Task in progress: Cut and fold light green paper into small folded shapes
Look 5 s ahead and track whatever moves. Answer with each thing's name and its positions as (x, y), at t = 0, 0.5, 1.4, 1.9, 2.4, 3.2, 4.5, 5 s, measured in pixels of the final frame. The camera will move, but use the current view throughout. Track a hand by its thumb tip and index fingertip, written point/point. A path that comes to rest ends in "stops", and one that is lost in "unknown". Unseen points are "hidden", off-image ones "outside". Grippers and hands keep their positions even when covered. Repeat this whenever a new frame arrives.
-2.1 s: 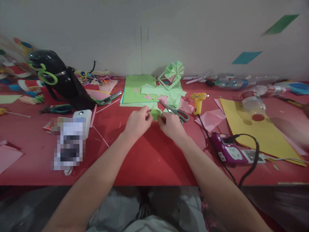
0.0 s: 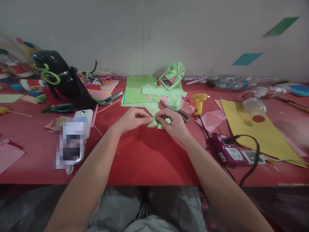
small folded light green paper: (154, 122) (155, 125) (155, 131) (156, 131) (156, 129) (159, 119) (160, 118) (157, 119)
left hand: (154, 119)/(151, 123) (154, 118)/(151, 122) (156, 123)/(152, 127) (153, 126)/(147, 131) (153, 124)/(149, 128) (156, 117)/(153, 113) (158, 117)/(155, 114) (158, 115)/(157, 116)
right hand: (156, 117)/(156, 119) (155, 118)/(156, 120) (155, 121)/(156, 126) (154, 121)/(156, 126) (156, 119)/(158, 125) (164, 109)/(163, 113) (164, 110)/(163, 115) (161, 111)/(159, 115)

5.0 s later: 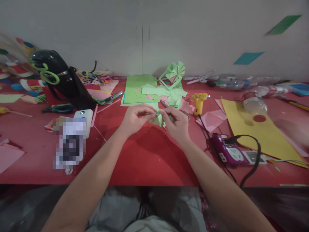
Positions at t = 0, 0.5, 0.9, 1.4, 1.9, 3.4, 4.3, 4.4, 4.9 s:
left hand: (158, 115)/(157, 116) (153, 111)/(151, 111) (154, 113)/(154, 112) (154, 113)/(155, 115) (154, 113)/(153, 113) (152, 111)/(152, 113) (156, 114)/(152, 109) (156, 114)/(152, 109) (152, 112)/(150, 111)

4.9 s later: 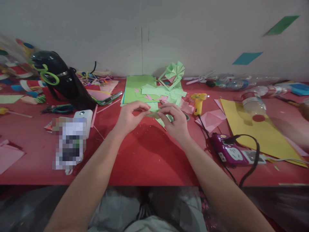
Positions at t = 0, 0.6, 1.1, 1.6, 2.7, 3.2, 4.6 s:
left hand: (152, 112)/(150, 111) (150, 112)/(150, 112) (151, 113)/(150, 113) (152, 115)/(152, 110) (152, 111)/(149, 105) (152, 114)/(153, 105) (154, 113)/(157, 106)
right hand: (160, 113)/(159, 114) (160, 113)/(159, 115) (160, 113)/(159, 115) (160, 113)/(160, 112) (156, 119)/(151, 113) (156, 116)/(157, 107) (155, 114)/(157, 120)

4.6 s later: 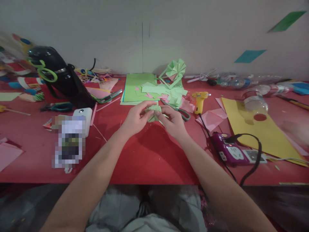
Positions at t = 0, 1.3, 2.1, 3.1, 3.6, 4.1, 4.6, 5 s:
left hand: (154, 111)/(157, 105) (154, 111)/(155, 112) (151, 111)/(153, 112) (151, 113)/(153, 115) (152, 113)/(154, 115) (150, 114)/(151, 111) stops

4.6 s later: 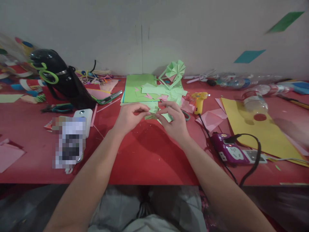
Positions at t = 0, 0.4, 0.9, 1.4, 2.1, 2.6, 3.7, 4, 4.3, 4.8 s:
small folded light green paper: (152, 116) (151, 115) (151, 116) (151, 116) (152, 114) (153, 120) (152, 127) stops
left hand: (151, 113)/(149, 113) (151, 113)/(150, 113) (149, 112)/(149, 114) (150, 113)/(151, 116) (152, 110)/(148, 112) (153, 113)/(151, 116) (152, 122)/(150, 119) (153, 124)/(150, 120) (153, 121)/(151, 118) (153, 124)/(149, 120)
right hand: (157, 114)/(157, 116) (157, 114)/(158, 115) (157, 114)/(157, 116) (156, 115)/(155, 116) (158, 112)/(157, 112) (157, 114)/(158, 118) (152, 118)/(157, 126) (151, 120)/(155, 126) (154, 118)/(156, 123) (152, 121)/(155, 125)

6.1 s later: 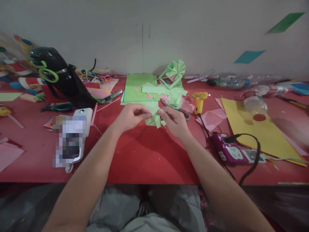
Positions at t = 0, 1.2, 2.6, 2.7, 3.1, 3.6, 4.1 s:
small folded light green paper: (154, 120) (153, 120) (150, 116) (149, 118) (151, 118) (151, 119) (157, 115)
left hand: (155, 116)/(151, 117) (153, 116)/(152, 118) (153, 108)/(148, 114) (153, 111)/(149, 115) (153, 110)/(150, 113) (155, 111)/(149, 115) (145, 114)/(145, 112)
right hand: (160, 111)/(158, 117) (156, 115)/(156, 119) (155, 113)/(159, 121) (155, 115)/(160, 122) (154, 115)/(161, 123) (153, 117)/(161, 124) (160, 114)/(160, 112)

